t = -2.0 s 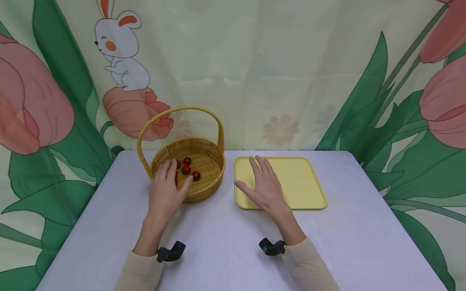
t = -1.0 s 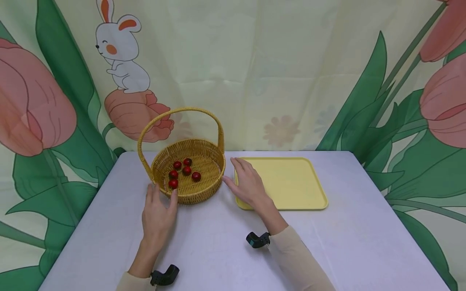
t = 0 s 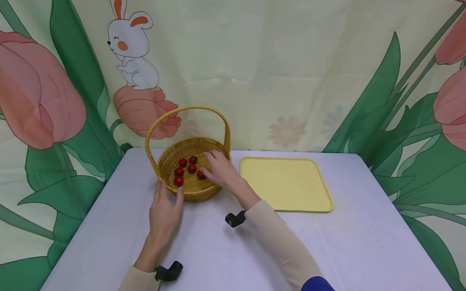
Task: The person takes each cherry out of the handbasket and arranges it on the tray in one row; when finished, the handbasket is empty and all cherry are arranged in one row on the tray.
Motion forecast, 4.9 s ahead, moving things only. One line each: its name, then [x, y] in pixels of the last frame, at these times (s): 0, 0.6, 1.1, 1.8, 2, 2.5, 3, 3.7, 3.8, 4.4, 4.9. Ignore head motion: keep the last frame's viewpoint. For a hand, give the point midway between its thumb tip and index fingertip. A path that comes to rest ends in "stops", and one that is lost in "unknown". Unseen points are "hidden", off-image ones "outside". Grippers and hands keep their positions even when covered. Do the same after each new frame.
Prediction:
red cherry: [201, 175] hidden hidden [196, 172] [194, 172] [186, 172] [194, 169] [213, 159] [217, 158] [244, 154] [251, 158]
right hand: [204, 161] [197, 169] [197, 175] [195, 175] [192, 176] [186, 174] [193, 172] [214, 161] [218, 159] [246, 155] [254, 159]

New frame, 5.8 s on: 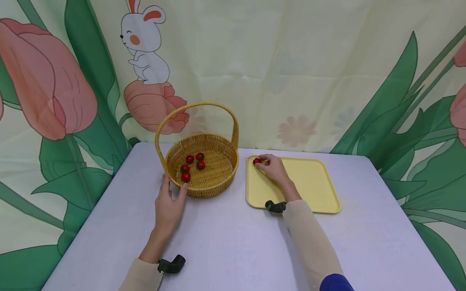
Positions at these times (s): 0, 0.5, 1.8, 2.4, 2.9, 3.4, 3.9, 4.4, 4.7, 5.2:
right hand: [260, 161] [262, 155] [224, 146] [210, 148] [202, 149] [197, 154] [199, 162] [200, 166] [198, 164] [201, 157]

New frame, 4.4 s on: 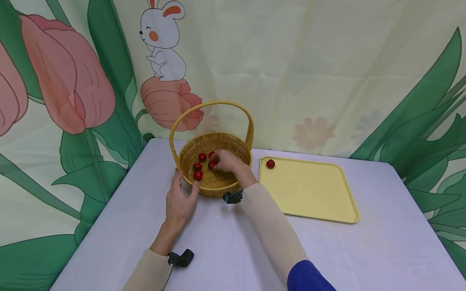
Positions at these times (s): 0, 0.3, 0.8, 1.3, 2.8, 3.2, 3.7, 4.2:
red cherry: [213, 164] [210, 162] [213, 157] [222, 151] [281, 154] [283, 161] stops
right hand: [213, 165] [210, 163] [214, 157] [221, 152] [281, 156] [284, 161] stops

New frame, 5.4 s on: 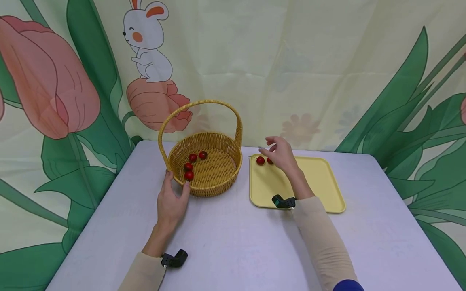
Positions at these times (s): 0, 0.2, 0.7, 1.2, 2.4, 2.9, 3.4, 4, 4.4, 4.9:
red cherry: [189, 175] [189, 175] [189, 175] [189, 175] [189, 175] [189, 175] [189, 175] [190, 178] [192, 176] [198, 169]
right hand: [265, 145] [261, 143] [243, 142] [224, 147] [195, 160] [190, 168] [190, 176] [191, 180] [193, 179] [199, 172]

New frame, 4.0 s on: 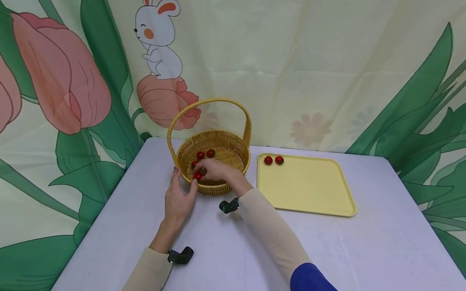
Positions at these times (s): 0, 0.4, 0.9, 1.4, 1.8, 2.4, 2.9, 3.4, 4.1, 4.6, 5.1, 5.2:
red cherry: [198, 176] [200, 175] [206, 168] [215, 159] [225, 154] [244, 151] [265, 151] [284, 154] [296, 160] stops
right hand: [198, 178] [200, 177] [207, 170] [215, 160] [224, 155] [243, 152] [266, 152] [285, 155] [298, 159] stops

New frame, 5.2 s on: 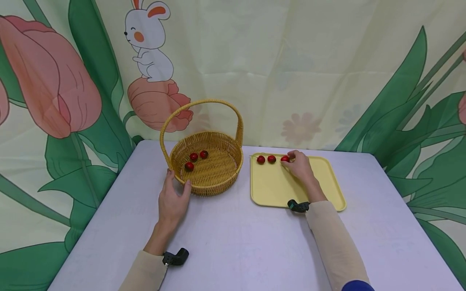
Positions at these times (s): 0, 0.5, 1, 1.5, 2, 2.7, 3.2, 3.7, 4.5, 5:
right hand: [289, 158] [289, 154] [282, 146] [267, 144] [247, 143] [220, 147] [207, 151] [200, 154] [189, 169] [189, 172]

